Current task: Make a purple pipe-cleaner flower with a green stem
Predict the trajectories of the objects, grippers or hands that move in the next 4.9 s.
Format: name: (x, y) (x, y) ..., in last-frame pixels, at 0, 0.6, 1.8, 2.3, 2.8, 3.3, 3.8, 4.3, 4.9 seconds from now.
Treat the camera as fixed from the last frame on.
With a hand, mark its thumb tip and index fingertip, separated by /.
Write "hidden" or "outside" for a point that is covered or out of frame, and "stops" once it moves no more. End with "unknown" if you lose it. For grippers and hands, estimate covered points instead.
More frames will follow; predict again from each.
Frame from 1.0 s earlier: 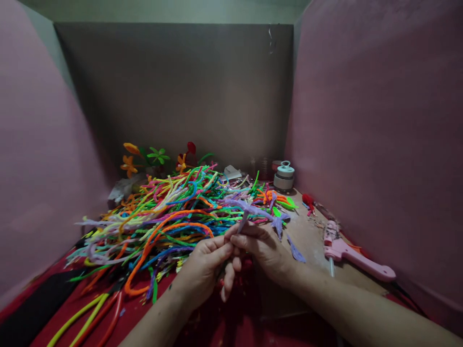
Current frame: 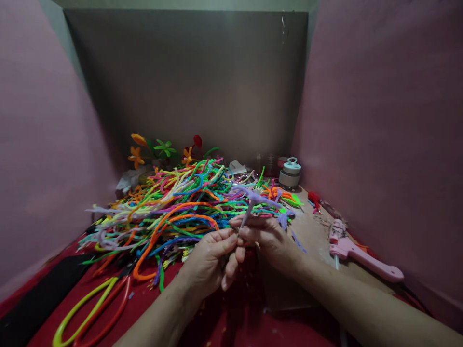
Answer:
left hand: (241, 237)/(242, 250) (240, 233)/(235, 243) (239, 233)/(237, 242) (238, 234)/(240, 246) (242, 238)/(237, 239) (238, 232)/(239, 245) (238, 233)/(241, 244) (242, 236)/(239, 240) (241, 236)/(241, 246)
right hand: (242, 232)/(233, 223) (239, 234)/(233, 222) (239, 236)/(233, 223) (241, 230)/(233, 222) (242, 227)/(235, 223) (241, 232)/(230, 222) (241, 232)/(231, 226) (243, 226)/(239, 231) (242, 227)/(242, 235)

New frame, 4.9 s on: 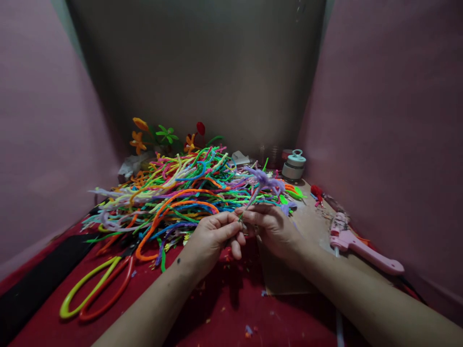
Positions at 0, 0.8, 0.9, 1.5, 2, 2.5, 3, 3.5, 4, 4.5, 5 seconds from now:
purple pipe-cleaner flower: (259, 186) (260, 184) (259, 183) (261, 185) (291, 175) (285, 195) (284, 197) (284, 202) (284, 206) stops
roll of floral tape: (251, 227) (250, 227) (251, 225) (252, 229) (285, 224) (288, 235) stops
left hand: (243, 223)/(242, 232) (243, 224)/(239, 232) (241, 223)/(238, 230) (240, 220)/(241, 230) (253, 230)/(255, 231) (252, 244)/(256, 248) (253, 249)/(255, 255) (252, 257)/(257, 262) (180, 174)/(182, 176) (208, 166)/(204, 163) (206, 176)/(199, 179)
right hand: (244, 214)/(244, 221) (247, 210)/(241, 217) (249, 207)/(241, 214) (244, 209)/(243, 218) (268, 208)/(269, 208) (275, 218)/(280, 224) (273, 206)/(285, 224) (265, 208)/(274, 218) (239, 228)/(245, 239) (245, 230)/(246, 241) (262, 187)/(260, 206)

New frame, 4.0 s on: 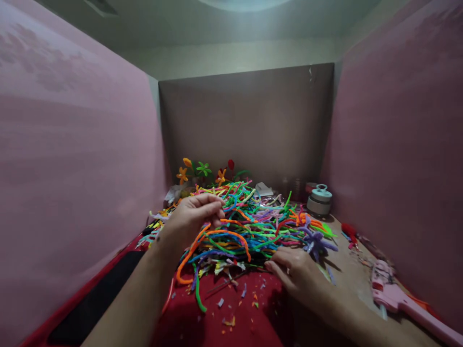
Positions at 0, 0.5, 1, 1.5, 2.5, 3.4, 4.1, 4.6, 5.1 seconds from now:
green pipe cleaner: hidden hidden hidden (245, 191) (271, 225) (271, 222) (281, 255) (269, 270) (272, 276)
green pipe cleaner: hidden hidden hidden hidden hidden (246, 189) (244, 191) (233, 211) (247, 216)
left hand: (225, 209)/(225, 211) (239, 198)/(236, 196) (238, 208)/(231, 210) (234, 213)/(231, 211) (234, 217)/(237, 216) (231, 216)/(234, 213) (243, 221)/(235, 195) (226, 208)/(229, 207) (219, 209)/(226, 207)
right hand: (269, 262)/(275, 275) (275, 265)/(276, 277) (290, 224)/(289, 242) (245, 197)/(243, 195) (274, 172)/(273, 175) (258, 174)/(259, 181) (294, 182)/(298, 189) (279, 204)/(285, 210) (284, 215)/(288, 218)

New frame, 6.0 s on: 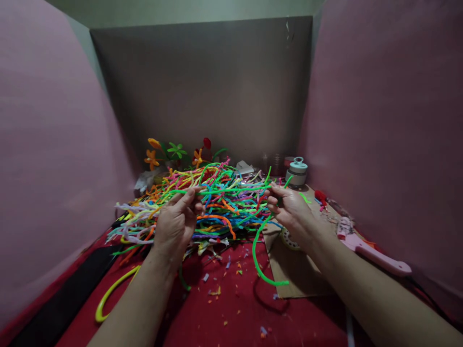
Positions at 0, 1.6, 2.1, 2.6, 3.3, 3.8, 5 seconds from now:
green pipe cleaner: (255, 239) hidden hidden (251, 251) (253, 245) hidden (273, 219)
left hand: (195, 191)/(197, 191) (187, 191)/(191, 188) (195, 193)/(199, 191) (199, 194)/(201, 192) (186, 192)/(187, 195) (195, 197)/(176, 177) (223, 199)/(228, 189)

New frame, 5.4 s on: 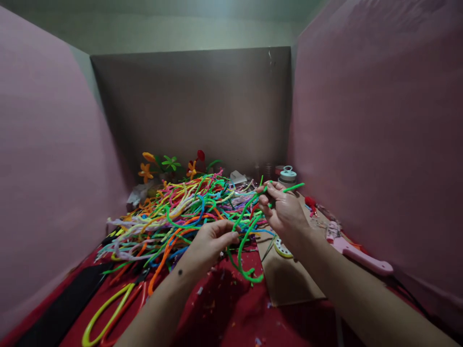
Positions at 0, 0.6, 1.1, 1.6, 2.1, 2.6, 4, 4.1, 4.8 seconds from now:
green pipe cleaner: (246, 234) (242, 249) (246, 240) (264, 226) (274, 225) (276, 222) (285, 219) (285, 217) (273, 211)
green pipe cleaner: (247, 205) (243, 217) (249, 232) (263, 224) (272, 224) (277, 217) (282, 217) (283, 215) (271, 210)
left hand: (243, 232)/(242, 236) (246, 229)/(249, 237) (248, 238)/(250, 245) (249, 246)/(252, 257) (256, 261)/(264, 268) (262, 262)/(263, 258) (272, 273)/(279, 284) (272, 273)/(270, 285) (248, 240)/(236, 253)
right hand: (264, 184)/(269, 185) (252, 196)/(248, 199) (260, 186)/(255, 196) (300, 169)/(293, 180) (302, 172)/(294, 177) (300, 172)/(292, 178) (310, 167)/(300, 173) (312, 166)/(303, 173) (320, 159)/(306, 168)

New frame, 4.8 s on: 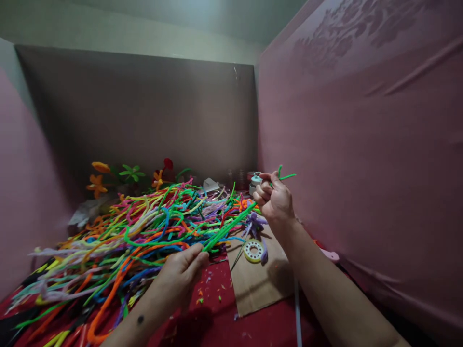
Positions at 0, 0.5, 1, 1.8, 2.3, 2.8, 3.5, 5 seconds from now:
green pipe cleaner: (237, 220) (235, 221) (234, 244) (181, 278) (182, 247) (198, 227) (205, 237) (204, 246)
green pipe cleaner: (235, 219) (234, 219) (234, 242) (181, 275) (180, 243) (194, 221) (203, 232) (208, 244)
left hand: (213, 253)/(201, 269) (199, 243)/(200, 251) (193, 293)/(195, 307) unknown
right hand: (277, 168)/(266, 177) (281, 180)/(280, 187) unknown

